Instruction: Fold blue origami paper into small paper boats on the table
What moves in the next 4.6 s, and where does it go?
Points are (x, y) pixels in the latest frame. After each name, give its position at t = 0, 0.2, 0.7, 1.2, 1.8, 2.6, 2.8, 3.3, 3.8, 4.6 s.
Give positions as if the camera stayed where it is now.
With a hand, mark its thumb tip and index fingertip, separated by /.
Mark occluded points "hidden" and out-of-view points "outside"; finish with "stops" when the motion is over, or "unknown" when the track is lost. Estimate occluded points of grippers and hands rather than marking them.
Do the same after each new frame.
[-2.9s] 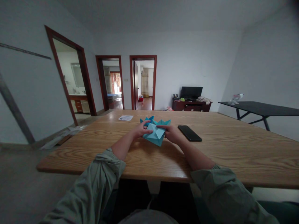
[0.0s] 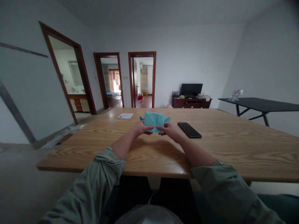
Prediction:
light blue origami paper: (154, 122) (154, 122) (152, 122) (154, 133) (154, 140) (156, 138) (155, 135) (155, 136) (155, 137) (155, 138)
left hand: (155, 127)/(154, 125) (154, 124)/(153, 125) (153, 124)/(150, 126) (152, 134)/(150, 134) (144, 140)/(149, 136) (147, 138)/(148, 137) (147, 134)/(148, 134) (148, 137)/(149, 137) (149, 135)/(151, 128) (153, 137)/(154, 134)
right hand: (156, 127)/(157, 128) (156, 127)/(157, 129) (158, 125)/(158, 127) (161, 131)/(160, 126) (164, 144)/(158, 135) (163, 137)/(162, 137) (163, 136)/(163, 137) (163, 138)/(162, 139) (161, 134)/(159, 131) (160, 136)/(158, 135)

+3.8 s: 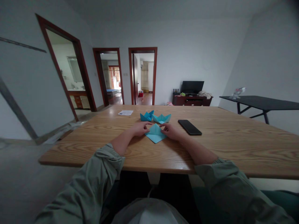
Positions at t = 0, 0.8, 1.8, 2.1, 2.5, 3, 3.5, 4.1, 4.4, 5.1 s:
light blue origami paper: (156, 134) (156, 135) (159, 135) (156, 132) (151, 140) (148, 143) (150, 132) (159, 138) (158, 118) (156, 125)
left hand: (150, 131)/(152, 125) (154, 134)/(155, 130) (157, 144)/(158, 130) (156, 130)/(157, 128) (155, 138)/(156, 127) (152, 140)/(155, 127) (152, 125)/(151, 117) (155, 132)/(155, 127) (152, 122)/(149, 118) (153, 126)/(153, 121)
right hand: (162, 131)/(160, 128) (160, 133)/(159, 132) (165, 124)/(164, 125) (165, 121)/(165, 121) (160, 127)/(159, 125) (160, 129)/(159, 128) (160, 124)/(160, 125) (160, 125)/(158, 124) (167, 117)/(162, 118) (162, 127)/(159, 127)

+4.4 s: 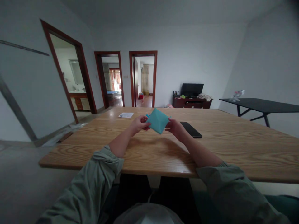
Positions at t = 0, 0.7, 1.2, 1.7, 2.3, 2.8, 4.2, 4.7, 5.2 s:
light blue origami paper: (158, 121) (156, 127) (156, 134) (157, 134) (158, 136) (160, 136) (153, 129) (151, 124) (151, 127)
left hand: (152, 124)/(149, 121) (153, 129)/(153, 124) (151, 140)/(153, 137) (153, 135)/(152, 136) (152, 135)/(155, 130) (159, 140)/(160, 137) (156, 129)/(154, 129) (153, 123)/(151, 122) (156, 125)/(152, 122)
right hand: (167, 119)/(162, 120) (162, 130)/(159, 129) (161, 140)/(159, 137) (161, 134)/(166, 140) (163, 134)/(167, 139) (163, 136)/(160, 133) unknown

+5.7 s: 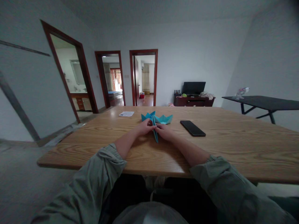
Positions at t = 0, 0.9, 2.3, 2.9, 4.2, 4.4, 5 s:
light blue origami paper: (155, 129) (155, 126) (157, 127) (157, 124) (158, 123) (158, 123) (156, 121)
left hand: (157, 126)/(154, 125) (153, 127)/(157, 121) (155, 127)/(155, 124) (155, 121)/(157, 116) (154, 120)/(159, 116) (158, 121)/(157, 116) (158, 123)/(155, 118)
right hand: (154, 128)/(151, 127) (160, 125)/(155, 122) (158, 125)/(158, 126) (161, 123)/(158, 118) (164, 126)/(158, 115) (162, 126)/(156, 115) (158, 123)/(159, 123)

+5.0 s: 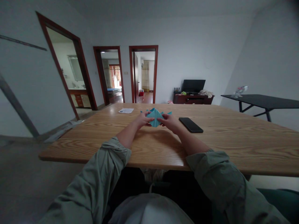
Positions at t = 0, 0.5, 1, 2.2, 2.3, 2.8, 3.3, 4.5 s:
light blue origami paper: (155, 118) (155, 120) (155, 122) (155, 121) (155, 122) (155, 122) (155, 124) (153, 129)
left hand: (156, 119)/(154, 114) (158, 123)/(155, 120) (153, 129)/(153, 127) (157, 122)/(155, 122) (157, 122)/(155, 122) (157, 123)/(155, 122) (154, 122)/(154, 122) (148, 126)/(151, 125)
right hand: (157, 119)/(158, 119) (157, 120)/(158, 122) (158, 125)/(156, 125) (157, 124)/(157, 124) (156, 121)/(156, 119) (157, 120)/(157, 120) (157, 120)/(158, 121) (159, 124)/(159, 124)

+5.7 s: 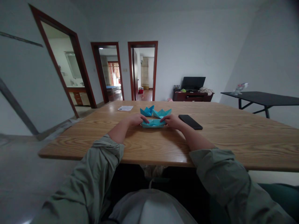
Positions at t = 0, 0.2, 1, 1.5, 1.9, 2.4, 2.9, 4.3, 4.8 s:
light blue origami paper: (153, 124) (153, 124) (154, 124) (154, 124) (156, 122) (157, 124) (156, 122) (156, 117) (158, 114)
left hand: (141, 123)/(148, 123) (141, 123)/(148, 124) (142, 123)/(148, 123) (148, 124)/(151, 119) (152, 123)/(153, 119) (156, 124)/(157, 120) (157, 122)/(157, 120) (156, 114)/(155, 110) (155, 117)/(156, 106)
right hand: (165, 121)/(161, 122) (165, 121)/(161, 122) (164, 123)/(160, 124) (164, 119)/(159, 119) (165, 116)/(160, 117) (161, 114)/(157, 115) (160, 112)/(158, 106) (158, 115)/(158, 111) (158, 113)/(160, 111)

